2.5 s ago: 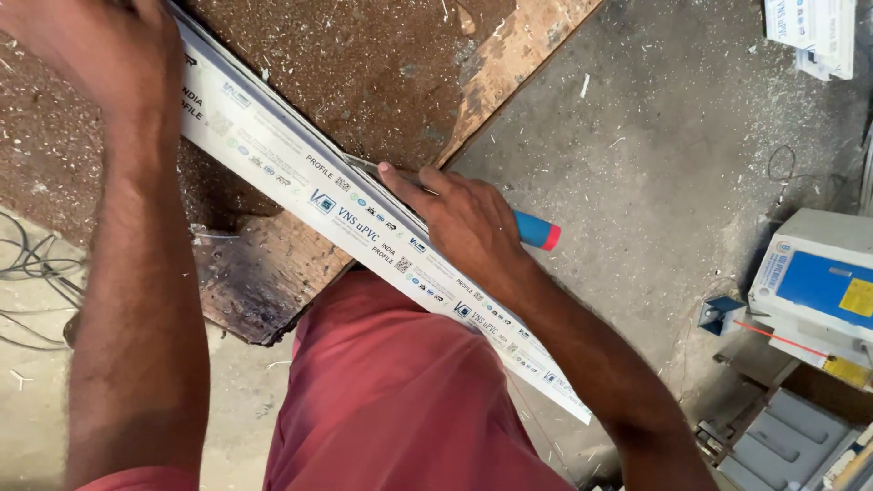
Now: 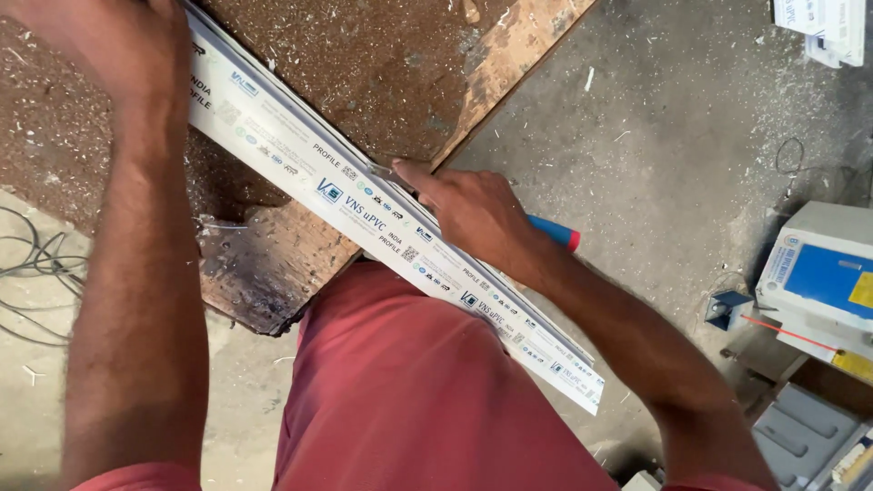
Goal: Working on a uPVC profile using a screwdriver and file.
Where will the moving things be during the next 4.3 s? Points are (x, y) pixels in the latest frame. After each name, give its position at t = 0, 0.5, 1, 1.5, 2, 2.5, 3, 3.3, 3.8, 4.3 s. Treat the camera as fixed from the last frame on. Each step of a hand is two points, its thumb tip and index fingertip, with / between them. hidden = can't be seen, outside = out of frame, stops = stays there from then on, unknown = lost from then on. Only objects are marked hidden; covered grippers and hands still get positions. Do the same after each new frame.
long white uPVC profile: hidden (302, 182) (303, 107) (309, 111) outside (320, 197) (304, 187) outside (324, 183) (330, 189)
file with blue and red handle: (477, 207) (463, 173) (460, 151) (464, 164) (457, 155) (514, 219) (496, 225) (503, 247) (523, 239) (526, 245)
right hand: (416, 215)/(405, 160) (407, 186)/(398, 150) (485, 165)/(483, 154) (471, 177)/(478, 167) (468, 176)/(469, 156) (440, 208)/(440, 201) (402, 219)/(406, 202) (412, 241)/(419, 228) (430, 240)/(432, 238) (446, 236)/(450, 214)

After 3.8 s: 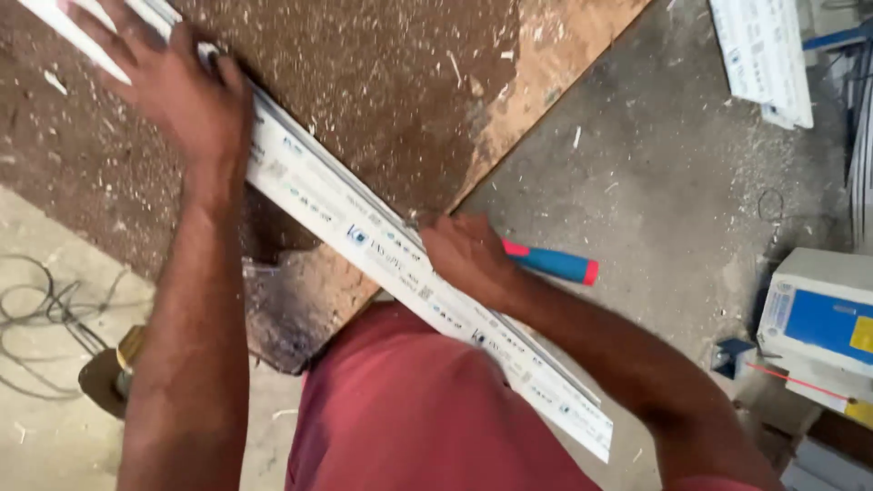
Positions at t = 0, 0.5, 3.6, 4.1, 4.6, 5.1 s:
long white uPVC profile: (334, 205) (339, 211) (347, 231) (345, 231) (343, 231) (303, 187)
file with blue and red handle: (505, 248) (508, 254) (511, 269) (506, 267) (536, 291) (562, 319)
left hand: (218, 65)/(213, 50) (201, 59)/(199, 15) (187, 50)/(178, 36) unknown
right hand: (425, 249)/(427, 249) (439, 247)/(443, 229) (437, 267)/(447, 245) (432, 264)/(441, 250) (458, 279)/(467, 272) (593, 259)/(577, 258)

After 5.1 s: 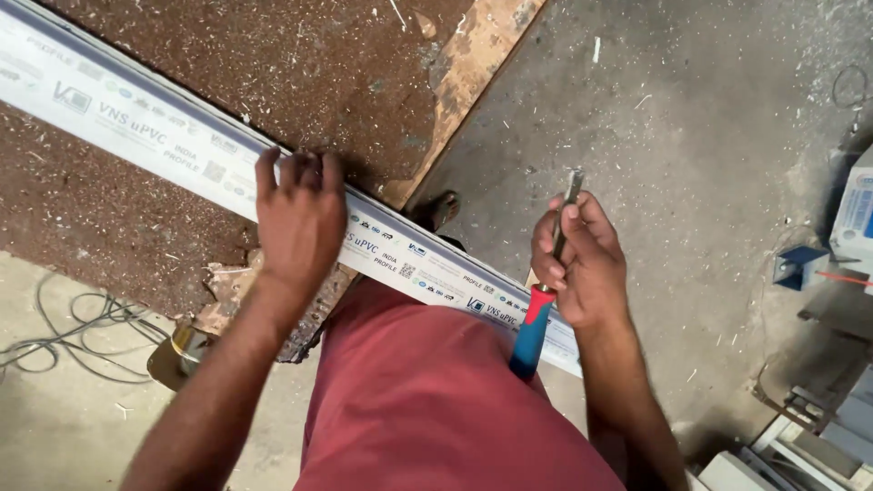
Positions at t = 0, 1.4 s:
long white uPVC profile: (245, 177) (309, 198)
file with blue and red handle: (547, 280) (473, 239)
left hand: (322, 181)/(324, 158) (262, 104)/(274, 102)
right hand: (575, 208)/(558, 209) (430, 239)/(390, 196)

